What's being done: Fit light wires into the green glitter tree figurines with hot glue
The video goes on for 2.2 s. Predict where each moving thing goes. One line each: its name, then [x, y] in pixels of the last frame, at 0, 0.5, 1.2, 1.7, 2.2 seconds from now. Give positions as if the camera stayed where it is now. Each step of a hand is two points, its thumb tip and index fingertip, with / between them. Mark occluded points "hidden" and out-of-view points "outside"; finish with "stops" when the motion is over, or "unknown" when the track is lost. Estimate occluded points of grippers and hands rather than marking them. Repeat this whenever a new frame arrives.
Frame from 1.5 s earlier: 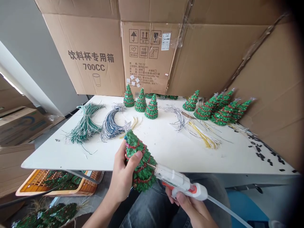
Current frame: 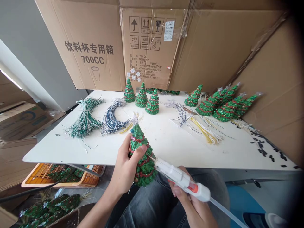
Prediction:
green glitter tree figurine with wires: [142, 157] [142, 158] [142, 160] [130, 152] [132, 152]
white hot glue gun: [181, 179] [181, 179] [196, 159] [169, 140] [169, 141]
left hand: [145, 141]/[144, 142] [145, 141]/[144, 141] [136, 136]/[142, 140] [121, 132]/[129, 132] [125, 134]/[132, 134]
right hand: [175, 180]/[168, 182] [175, 181]/[167, 182] [187, 163]/[180, 160] [171, 147]/[170, 141] [175, 149]/[173, 146]

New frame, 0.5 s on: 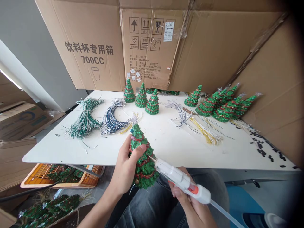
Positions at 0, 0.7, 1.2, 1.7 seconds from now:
green glitter tree figurine with wires: [142, 158] [142, 161] [130, 153] [132, 152]
white hot glue gun: [181, 180] [196, 159] [168, 141] [169, 141]
left hand: [145, 142]/[144, 142] [136, 136]/[142, 140] [121, 133]/[129, 132] [125, 134]/[132, 135]
right hand: [174, 181]/[167, 182] [187, 163]/[180, 160] [171, 147]/[170, 141] [175, 149]/[173, 146]

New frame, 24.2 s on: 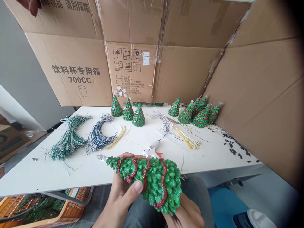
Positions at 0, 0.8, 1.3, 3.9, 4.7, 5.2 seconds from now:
green glitter tree figurine with wires: [150, 179] [157, 177] [156, 176] [154, 174] [154, 174] [156, 173]
left hand: [136, 177]/[130, 156] [141, 180]/[141, 154] [135, 175]/[143, 155] [140, 180]/[129, 147] [144, 178]/[134, 153] [141, 173]/[135, 147]
right hand: [162, 197]/[153, 194] [180, 204]/[166, 193] unknown

